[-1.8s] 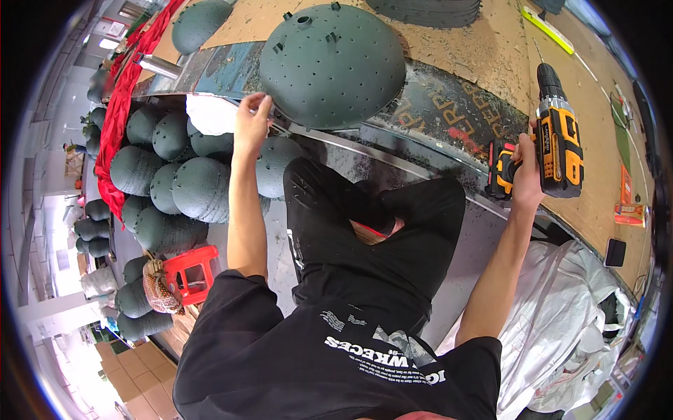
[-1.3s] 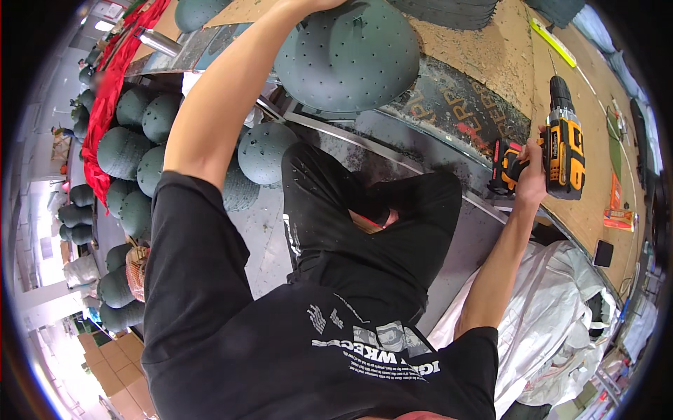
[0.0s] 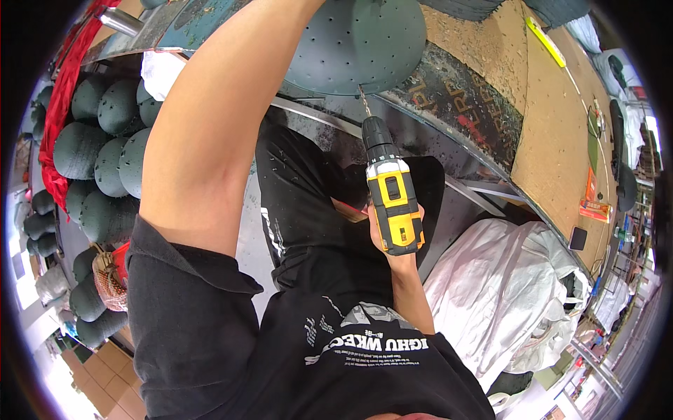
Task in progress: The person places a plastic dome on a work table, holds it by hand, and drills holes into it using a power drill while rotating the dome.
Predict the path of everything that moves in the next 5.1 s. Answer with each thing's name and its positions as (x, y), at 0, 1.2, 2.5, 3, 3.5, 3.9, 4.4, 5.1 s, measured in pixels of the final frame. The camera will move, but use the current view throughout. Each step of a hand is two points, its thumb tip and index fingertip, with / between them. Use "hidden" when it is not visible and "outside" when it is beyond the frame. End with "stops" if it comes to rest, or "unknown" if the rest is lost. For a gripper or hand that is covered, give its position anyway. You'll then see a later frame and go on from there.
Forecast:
orange and black cordless drill: (391, 194) (401, 202) (439, 201) (443, 168) (448, 167) (449, 168) (455, 156) (425, 113)
right hand: (370, 204)/(376, 192) (381, 211)/(390, 195) (407, 211)/(412, 197) (406, 187)/(410, 165) (412, 186)/(412, 170) (417, 187)/(416, 168) (431, 182)/(434, 155) (421, 156)/(426, 121)

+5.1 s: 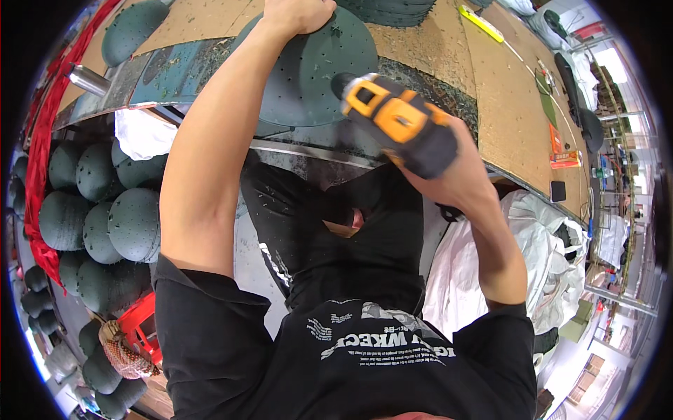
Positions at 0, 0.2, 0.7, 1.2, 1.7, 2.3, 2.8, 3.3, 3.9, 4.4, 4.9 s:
dark green perforated plastic dome: (307, 66) (304, 67) (309, 62) (311, 57) (315, 38) (300, 59) (303, 60) (312, 66) (312, 67) (315, 68) (320, 69)
orange and black cordless drill: (393, 119) (480, 136) (508, 118) (500, 116) (497, 117) (499, 116) (504, 119) (399, 198) (389, 196) (384, 194) (381, 168)
left hand: outside outside (341, 163)/(350, 141) (300, 125)/(303, 119) (287, 96)/(279, 83) (229, 95)/(231, 98) outside outside outside outside outside
right hand: (399, 156)/(396, 126) (468, 166)/(465, 147) (478, 123)/(479, 109) (473, 120)/(474, 106) (473, 121)/(474, 108) (472, 119)/(474, 106) (475, 124)/(473, 116) (380, 213)/(383, 202) (372, 211)/(379, 194) (371, 199)/(376, 184) (367, 189)/(375, 165)

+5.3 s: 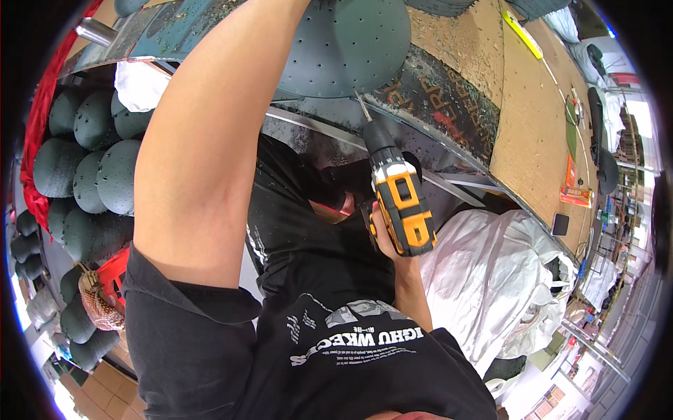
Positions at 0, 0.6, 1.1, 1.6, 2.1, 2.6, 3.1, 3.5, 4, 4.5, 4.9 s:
dark green perforated plastic dome: (341, 44) (342, 40) (346, 41) (349, 42) (333, 39) (334, 34) (354, 29) (368, 32) (341, 26) (358, 7) (353, 31)
orange and black cordless drill: (401, 197) (448, 169) (449, 156) (447, 142) (405, 97) (529, 149) (528, 143) stops
left hand: outside outside outside outside outside outside (329, 53)/(333, 42) (326, 58)/(325, 51) (316, 91)/(312, 84) (291, 64)/(277, 43) (263, 70)/(269, 60)
right hand: (377, 205)/(379, 196) (411, 191)/(414, 174) (412, 183)/(415, 162) (428, 174)/(423, 151) (392, 144)/(398, 104) (488, 149)/(489, 144) (497, 140)/(502, 125) stops

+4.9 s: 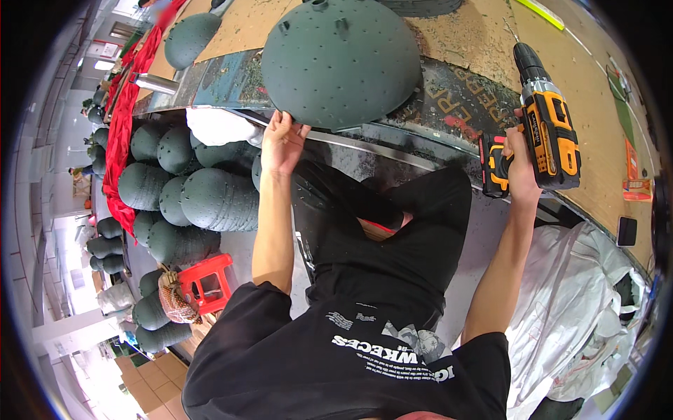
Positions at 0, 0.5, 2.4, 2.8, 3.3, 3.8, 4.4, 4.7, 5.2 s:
dark green perforated plastic dome: (341, 63) (337, 68) (351, 79) (349, 75) (351, 77) (357, 73) (361, 75) (366, 76) (357, 71)
orange and black cordless drill: (547, 126) (552, 128) (407, 189) (406, 184) (444, 227) (451, 173) (451, 161) (462, 151) (387, 94)
left hand: (284, 112)/(289, 102) (261, 61)/(247, 53) outside/(338, 1) stops
right hand: (513, 130)/(516, 113) (514, 131)/(517, 113) (394, 209)/(399, 186) (390, 204)/(394, 184) (415, 238)/(417, 225) (417, 206)/(419, 188) (420, 202)/(422, 179) (436, 199)/(434, 173) (386, 138)/(381, 99)

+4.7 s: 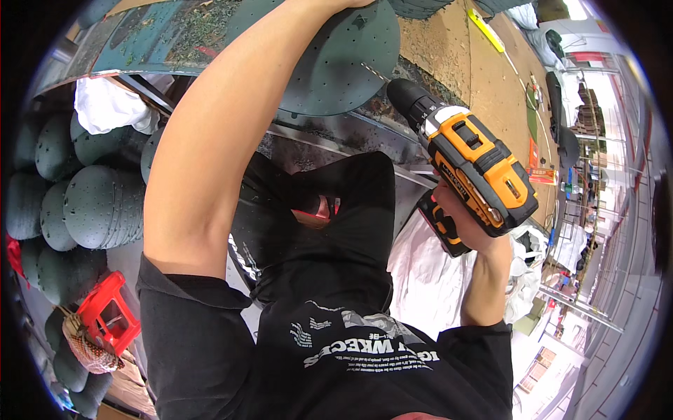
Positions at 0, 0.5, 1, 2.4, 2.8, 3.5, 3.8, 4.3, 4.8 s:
dark green perforated plastic dome: (326, 56) (321, 49) (324, 51) (352, 22) (332, 38) (347, 44) (338, 48) stops
orange and black cordless drill: (470, 161) (432, 102) (516, 145) (503, 137) (504, 136) (506, 136) (509, 147) (389, 191) (384, 190)
left hand: outside outside outside (312, 73)/(299, 59) (258, 75)/(258, 68) outside outside outside outside
right hand: (439, 195)/(441, 174) (417, 141)/(422, 103) (485, 152)/(485, 142) (478, 133)/(477, 134) (478, 131)/(477, 134) (479, 133)/(484, 120) (479, 144)/(475, 146) (363, 207)/(365, 199) (359, 211)/(361, 203)

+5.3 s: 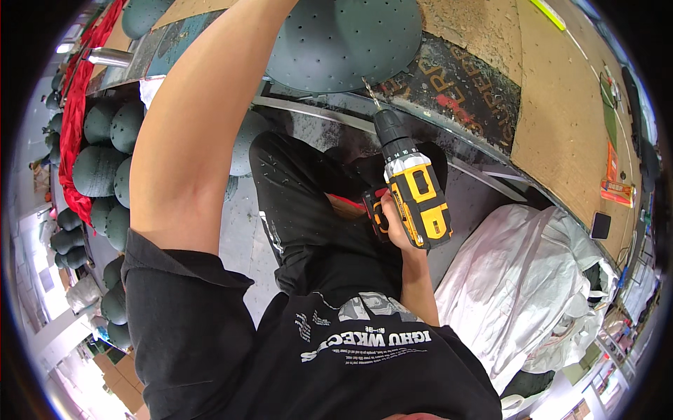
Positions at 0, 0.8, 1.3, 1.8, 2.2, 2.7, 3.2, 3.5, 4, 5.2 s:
dark green perforated plastic dome: (345, 38) (347, 39) (342, 38) (344, 39) (346, 37) (346, 35) (346, 30) (344, 27) (340, 27) (326, 10)
orange and black cordless drill: (412, 189) (410, 188) (392, 149) (427, 198) (448, 170) (445, 150) (441, 134) (424, 99) (490, 133) (563, 135)
left hand: outside outside outside outside outside outside outside outside outside (325, 70)/(306, 59)
right hand: (388, 198)/(387, 192) (384, 201)/(390, 184) (373, 170)/(381, 152) (402, 210)/(399, 207) (407, 194)/(408, 180) (412, 178)/(414, 154) (416, 173)/(415, 144) (406, 144)/(413, 104) (464, 174)/(482, 135) (531, 123)/(536, 108)

